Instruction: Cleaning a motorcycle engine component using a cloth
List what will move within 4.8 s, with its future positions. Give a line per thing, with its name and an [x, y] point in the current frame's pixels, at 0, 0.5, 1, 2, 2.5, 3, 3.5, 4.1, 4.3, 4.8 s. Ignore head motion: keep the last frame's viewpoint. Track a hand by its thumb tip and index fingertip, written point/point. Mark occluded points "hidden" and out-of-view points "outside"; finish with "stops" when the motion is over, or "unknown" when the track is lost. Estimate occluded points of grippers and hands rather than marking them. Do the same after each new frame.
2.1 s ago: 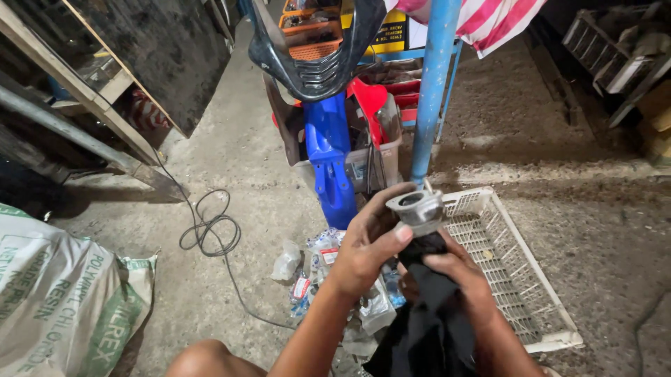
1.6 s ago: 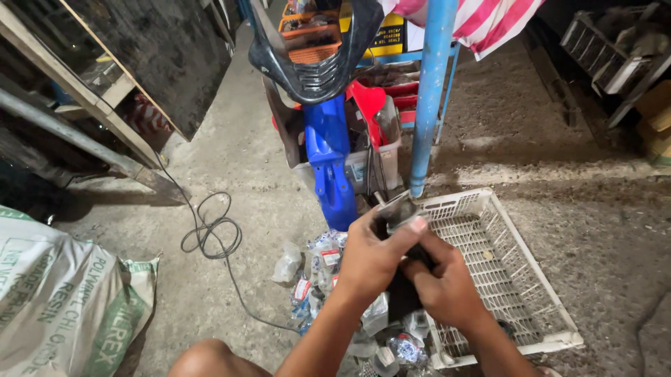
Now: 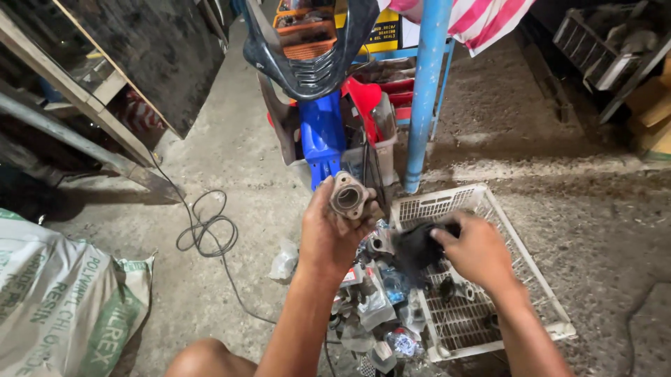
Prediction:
black cloth: [421, 247] [428, 246] [438, 213] [437, 269] [460, 237] [453, 233] [471, 228] [450, 278] [452, 239] [487, 247]
metal flanged intake manifold: [349, 198] [368, 197] [380, 204] [413, 222] [410, 223] [416, 225] [421, 225] [435, 239] [425, 246] [424, 226]
left hand: [324, 174]/[356, 182] [341, 185]/[370, 182] [392, 204]/[419, 223] [436, 263]/[414, 187] [427, 262]/[412, 193] [434, 266]/[419, 191] [427, 263]/[422, 201] [424, 274]/[426, 205] [429, 275]/[432, 212] [415, 264]/[412, 193]
right hand: [436, 236]/[438, 229] [451, 221]/[446, 217] [414, 244]/[400, 235] [444, 233]/[431, 231] [480, 236]/[484, 266] [439, 238]/[432, 224] [471, 249]/[460, 233] [497, 228]/[475, 264] [448, 241]/[446, 237] [528, 244]/[521, 246]

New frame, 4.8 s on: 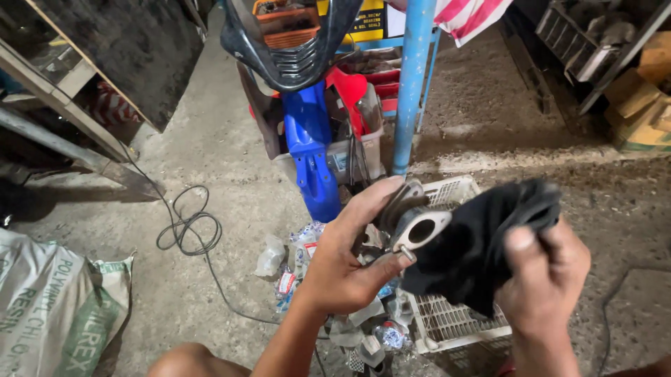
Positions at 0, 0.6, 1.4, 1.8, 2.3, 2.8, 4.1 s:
black cloth: [477, 241] [450, 237] [450, 252] [451, 240] [444, 248] [440, 256] [442, 266]
metal flanged intake manifold: [413, 222] [381, 217] [421, 219] [417, 216] [405, 225] [404, 229] [407, 242]
left hand: [405, 262]/[400, 188] [401, 246]/[387, 188] [414, 257]/[404, 238] [426, 243]/[415, 232] [402, 255]/[386, 241] [397, 261]/[380, 255] [413, 272]/[400, 227]
right hand: [518, 237]/[511, 240] [442, 257]/[442, 236] [452, 239]/[454, 218] [445, 239]/[444, 231] [429, 257]/[433, 243] [425, 260]/[431, 248] [441, 270]/[434, 252]

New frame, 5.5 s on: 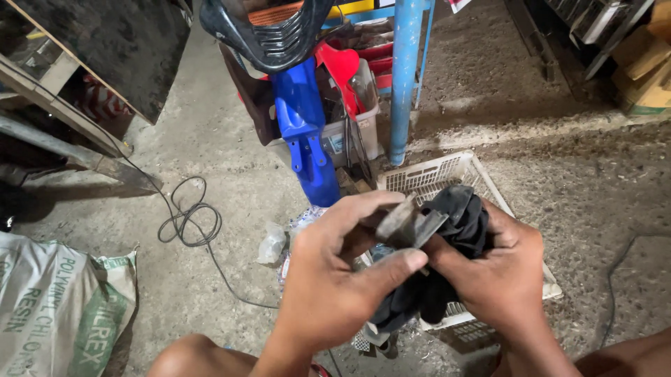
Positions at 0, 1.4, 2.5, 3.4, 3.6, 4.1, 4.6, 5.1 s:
black cloth: [446, 241] [428, 214] [423, 219] [428, 234] [421, 243] [412, 243] [406, 240] [414, 253]
metal flanged intake manifold: [409, 223] [383, 194] [371, 192] [384, 216] [377, 223] [379, 224] [361, 211] [357, 216]
left hand: [412, 266]/[405, 208] [396, 226]/[377, 162] [383, 228]/[374, 158] [388, 219]/[388, 221] [354, 191]/[370, 205] [372, 207]/[373, 212] [338, 181]/[359, 178] [369, 204]/[369, 186]
right hand: [429, 240]/[433, 218] [412, 253]/[402, 226] [442, 221]/[424, 221] [418, 227]/[417, 226] [444, 245]/[429, 244] [418, 229]/[409, 224] [423, 252]/[400, 225] [409, 259]/[407, 232]

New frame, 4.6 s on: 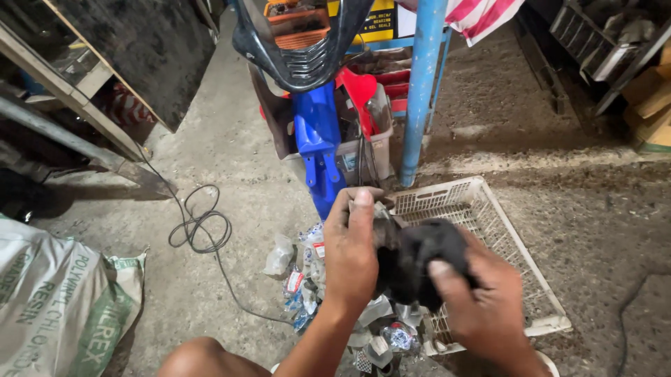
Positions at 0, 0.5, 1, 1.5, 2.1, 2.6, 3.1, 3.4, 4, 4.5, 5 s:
black cloth: [425, 260] [431, 273] [438, 273] [432, 272] [440, 265] [445, 260] [467, 253] [469, 247] [442, 268] [441, 266] [454, 267]
metal flanged intake manifold: [383, 228] [382, 232] [402, 249] [401, 245] [404, 237] [416, 229] [429, 257] [432, 256] [393, 222] [402, 224] [419, 233]
left hand: [364, 198]/[383, 197] [395, 222]/[395, 205] [425, 248]/[414, 221] [414, 242]/[410, 204] [418, 234]/[423, 202] [412, 242]/[422, 205] [463, 280]/[432, 226] [459, 279]/[431, 231] [353, 198]/[403, 181] [397, 227]/[414, 197] [437, 255]/[425, 209]
right hand: [441, 273]/[420, 245] [426, 279]/[426, 252] [428, 269]/[430, 257] [426, 267]/[427, 246] [429, 266]/[425, 250] [436, 262]/[446, 243] [453, 255]/[463, 247] [453, 248]/[460, 241] [432, 263]/[438, 235] [444, 255]/[444, 239] [466, 259]/[452, 245]

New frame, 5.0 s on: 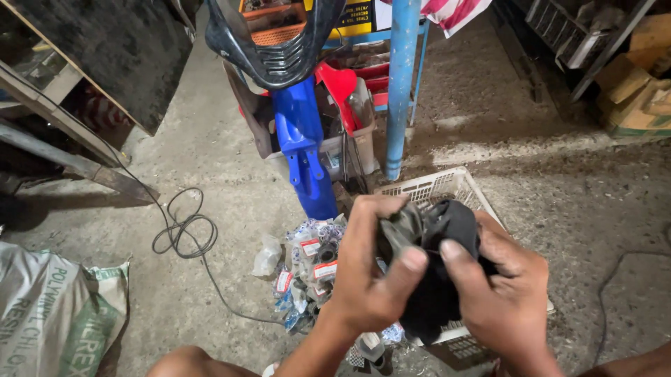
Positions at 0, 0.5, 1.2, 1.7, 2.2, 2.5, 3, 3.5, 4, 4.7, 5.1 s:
black cloth: [440, 262] [430, 245] [482, 226] [452, 246] [431, 248] [428, 256] [430, 241] [408, 262] [442, 236] [418, 252] [428, 255]
metal flanged intake manifold: [402, 230] [394, 238] [403, 238] [415, 252] [391, 226] [380, 229] [401, 257] [389, 222] [437, 176] [420, 222] hidden
metal flanged intake manifold with black rubber collar: hidden hidden hidden hidden hidden hidden hidden hidden hidden [345, 198] [356, 215]
left hand: [420, 252]/[407, 206] [416, 254]/[405, 205] [442, 272]/[400, 198] [430, 277]/[417, 208] [404, 238]/[395, 203] [395, 232]/[389, 200] [390, 219]/[393, 208] [370, 216]/[388, 194] [405, 188]/[386, 167] [377, 229]/[361, 209] [365, 218]/[361, 208]
right hand: [451, 254]/[437, 240] [434, 265]/[435, 213] [492, 228]/[489, 210] [459, 252]/[460, 228] [439, 254]/[443, 243] [433, 255]/[434, 241] [441, 232]/[436, 223] [411, 237]/[415, 224] [442, 183]/[452, 185] [427, 225]/[434, 234] [431, 227]/[433, 231]

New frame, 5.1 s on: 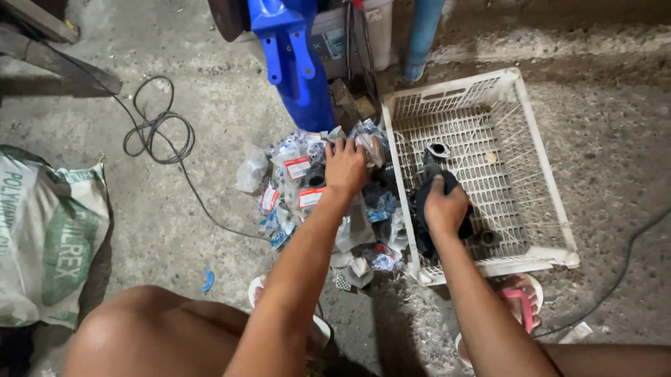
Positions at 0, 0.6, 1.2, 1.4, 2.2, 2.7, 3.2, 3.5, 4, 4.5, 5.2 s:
black cloth: [432, 209] [447, 201] [396, 221] [406, 220] [427, 240] [431, 245] [426, 256] [430, 251] [424, 287] [426, 256] [428, 242]
metal flanged intake manifold with black rubber collar: [353, 162] [384, 221] [365, 222] [373, 223] [389, 234] [388, 224] [387, 220] [373, 215] [383, 235] [382, 228] [372, 231]
left hand: [364, 162]/[359, 150] [373, 201]/[384, 202] [350, 198]/[372, 212] [350, 201]/[379, 212] [370, 207]/[404, 217] [366, 204]/[393, 218] [364, 201]/[393, 215] [372, 215]/[378, 210] [395, 264]/[387, 214] [392, 254]/[393, 204] [373, 254]/[373, 204]
right hand: [440, 179]/[441, 183] [500, 165]/[464, 156] [382, 267]/[390, 242] [393, 252]/[410, 223] [411, 267]/[418, 241] [425, 239]/[421, 220] [431, 223]/[423, 218] [435, 247]/[421, 238] [414, 299]/[406, 284] [426, 289]/[417, 277] [405, 272]/[404, 240]

